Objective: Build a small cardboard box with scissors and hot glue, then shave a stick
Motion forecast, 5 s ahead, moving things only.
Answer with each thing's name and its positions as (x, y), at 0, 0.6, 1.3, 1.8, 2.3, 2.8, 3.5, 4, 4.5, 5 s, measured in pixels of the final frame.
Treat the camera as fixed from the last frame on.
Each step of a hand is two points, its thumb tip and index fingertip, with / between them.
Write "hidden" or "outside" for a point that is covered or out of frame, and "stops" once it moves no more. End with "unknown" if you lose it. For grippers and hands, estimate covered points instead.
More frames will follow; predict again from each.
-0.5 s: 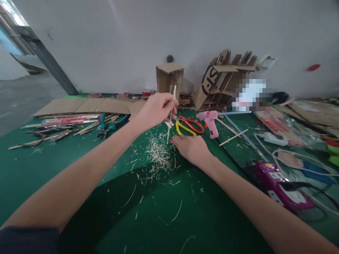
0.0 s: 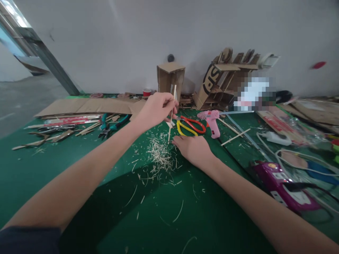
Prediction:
small metal blade: (171, 142) (176, 128) (174, 129) (173, 128) (171, 143) (173, 132) (172, 140) (173, 139) (173, 127) (174, 126)
left hand: (176, 103)/(178, 110) (179, 103)/(177, 111) (179, 103)/(176, 110) (178, 102)/(174, 109) (178, 102)/(173, 108) (178, 102)/(173, 109) (176, 100)/(170, 107) (176, 101)/(176, 109) stops
right hand: (173, 141)/(178, 143) (178, 130)/(180, 129) (176, 131)/(179, 133) (176, 131)/(178, 131) (175, 142)/(178, 143) (174, 136)/(178, 137) (176, 140)/(180, 143) (177, 137)/(180, 139) (177, 128)/(180, 129) (177, 129)/(181, 130)

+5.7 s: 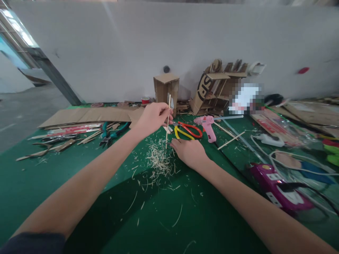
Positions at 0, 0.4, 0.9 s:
small metal blade: (169, 143) (168, 147) (171, 132)
right hand: (172, 145)/(176, 146) (172, 146)/(175, 148) (174, 135)/(177, 135)

